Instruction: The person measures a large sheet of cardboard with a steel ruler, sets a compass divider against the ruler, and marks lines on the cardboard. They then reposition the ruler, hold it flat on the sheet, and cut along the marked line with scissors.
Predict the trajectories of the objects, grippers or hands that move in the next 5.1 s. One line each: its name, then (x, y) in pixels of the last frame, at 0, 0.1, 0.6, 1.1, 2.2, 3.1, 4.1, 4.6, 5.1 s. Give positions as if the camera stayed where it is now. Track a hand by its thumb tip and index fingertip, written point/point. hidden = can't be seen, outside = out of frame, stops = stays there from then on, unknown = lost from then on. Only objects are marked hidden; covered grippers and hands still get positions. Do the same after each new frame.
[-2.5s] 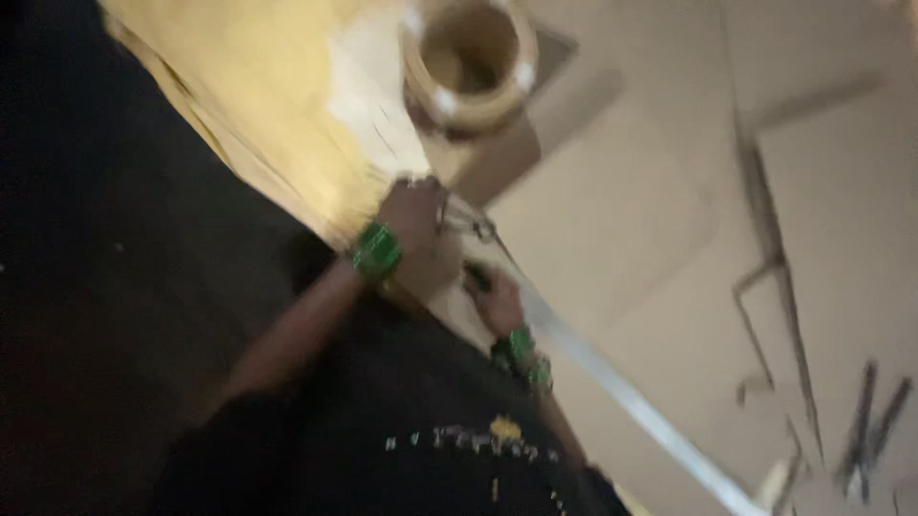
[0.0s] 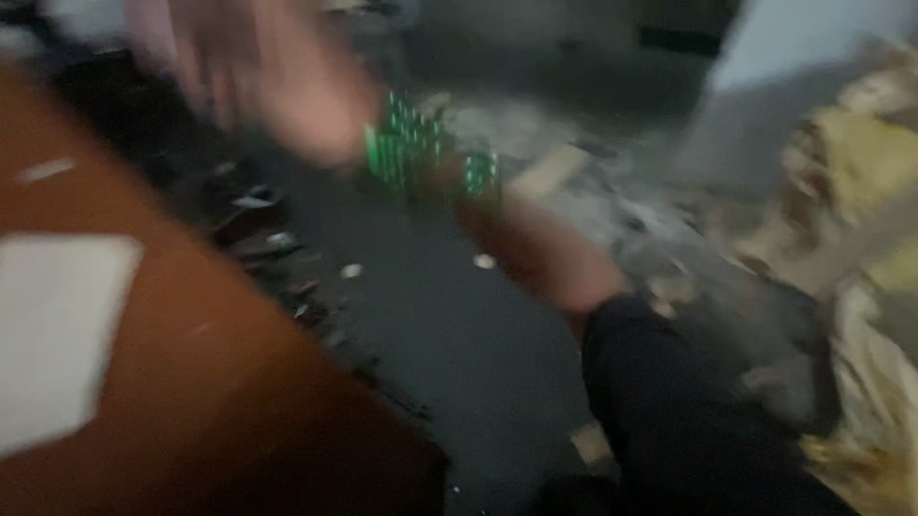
left hand: (429, 434)/(425, 421) (462, 444)/(459, 430) outside outside outside outside outside outside outside

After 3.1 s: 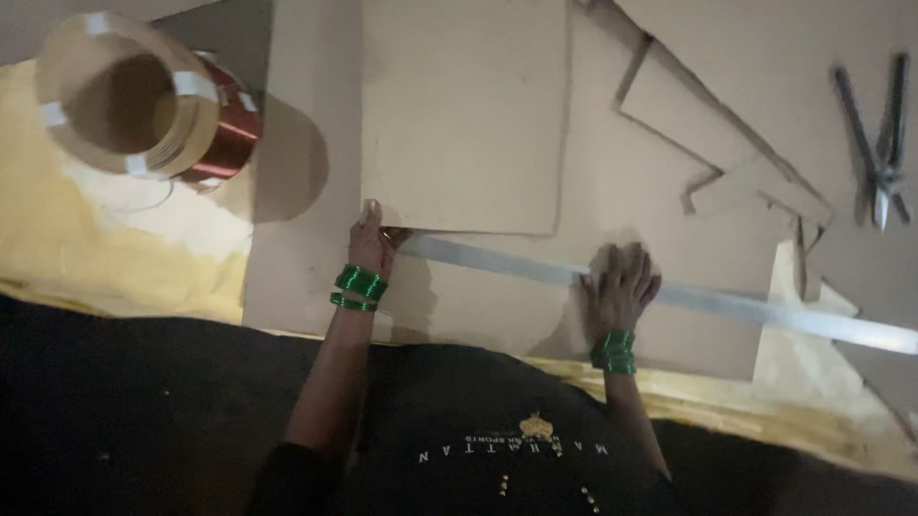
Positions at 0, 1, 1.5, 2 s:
long steel ruler: (663, 292) (659, 291) (621, 276) (544, 195)
rectangular cardboard piece: (463, 109) outside outside outside
left hand: (373, 195)/(389, 202) (365, 17)/(394, 16) (423, 288)/(427, 271) (332, 330)/(335, 310)
right hand: (581, 269)/(616, 237) (562, 270)/(594, 231) (572, 269)/(574, 243) (545, 175)/(542, 169)

